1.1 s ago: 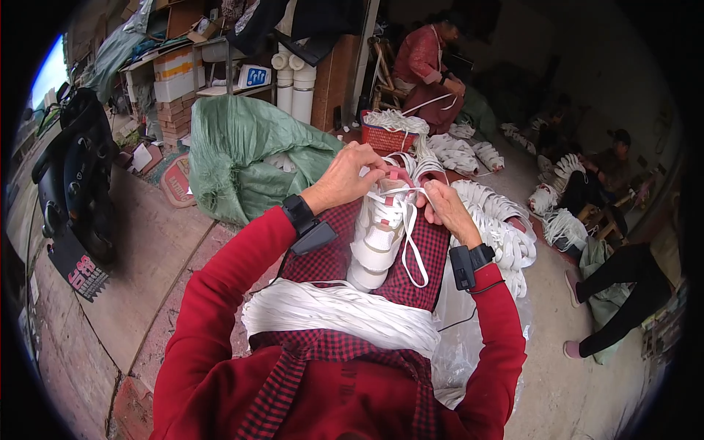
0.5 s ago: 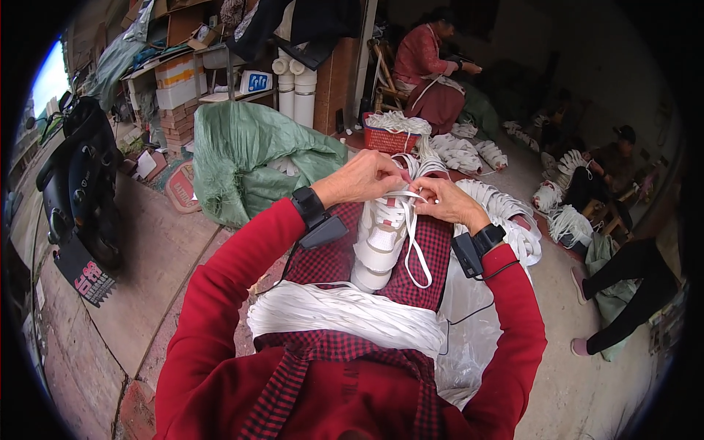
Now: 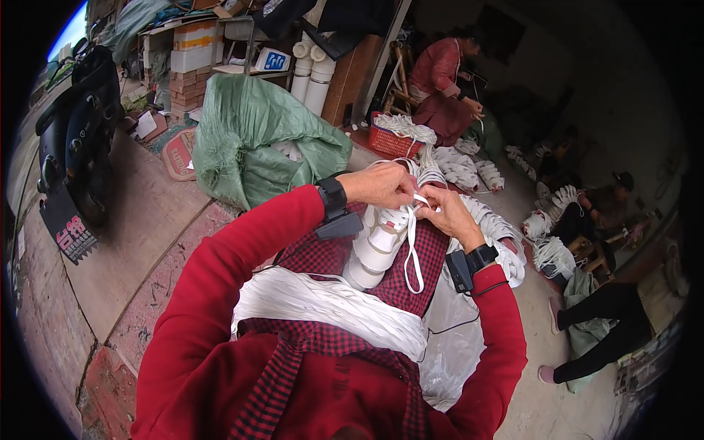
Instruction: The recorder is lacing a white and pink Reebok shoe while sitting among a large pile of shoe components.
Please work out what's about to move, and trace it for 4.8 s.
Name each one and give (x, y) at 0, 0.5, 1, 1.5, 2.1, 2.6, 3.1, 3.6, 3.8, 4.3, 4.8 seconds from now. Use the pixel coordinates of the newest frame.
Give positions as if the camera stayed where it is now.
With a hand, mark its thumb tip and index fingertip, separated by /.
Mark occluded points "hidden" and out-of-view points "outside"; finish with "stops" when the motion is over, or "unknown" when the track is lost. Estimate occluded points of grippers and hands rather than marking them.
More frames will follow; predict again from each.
white flat shoelace: (410, 223) (410, 222) (390, 197) (401, 203) (401, 200) (397, 200) (398, 201) (398, 203) (400, 205) (402, 211) (414, 215)
left hand: (406, 202)/(404, 201) (403, 196)/(399, 193) (288, 131)/(288, 130) (373, 191)/(385, 183) (353, 169)/(352, 167) (343, 171)/(347, 165) (307, 152)/(307, 147) (335, 149)/(339, 148) (399, 177)/(402, 176) (404, 196)/(411, 196) (407, 199)/(408, 198)
right hand: (419, 214)/(421, 203) (418, 209)/(423, 207) (426, 199)/(420, 201) (431, 220)/(433, 219) (450, 203)/(449, 200) (461, 215)/(458, 210) (508, 228)/(510, 225) (480, 235)/(480, 225) (430, 208)/(430, 202) (424, 205)/(425, 203) (420, 200)/(418, 193)

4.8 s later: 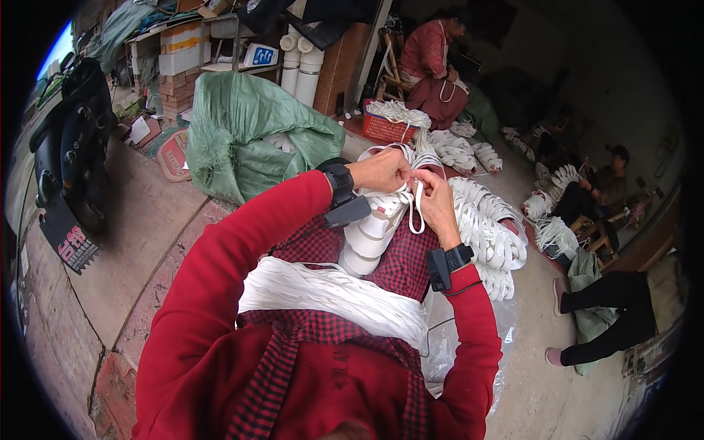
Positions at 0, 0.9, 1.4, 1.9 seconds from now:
white flat shoelace: (407, 199) (375, 181) (380, 182) (373, 186)
left hand: (399, 182)/(400, 181) (334, 164)/(337, 160) (370, 166)/(365, 165) (373, 174)/(370, 169)
right hand: (412, 183)/(411, 176) (419, 195)/(419, 191) (443, 184)/(438, 168) (394, 177)/(389, 163)

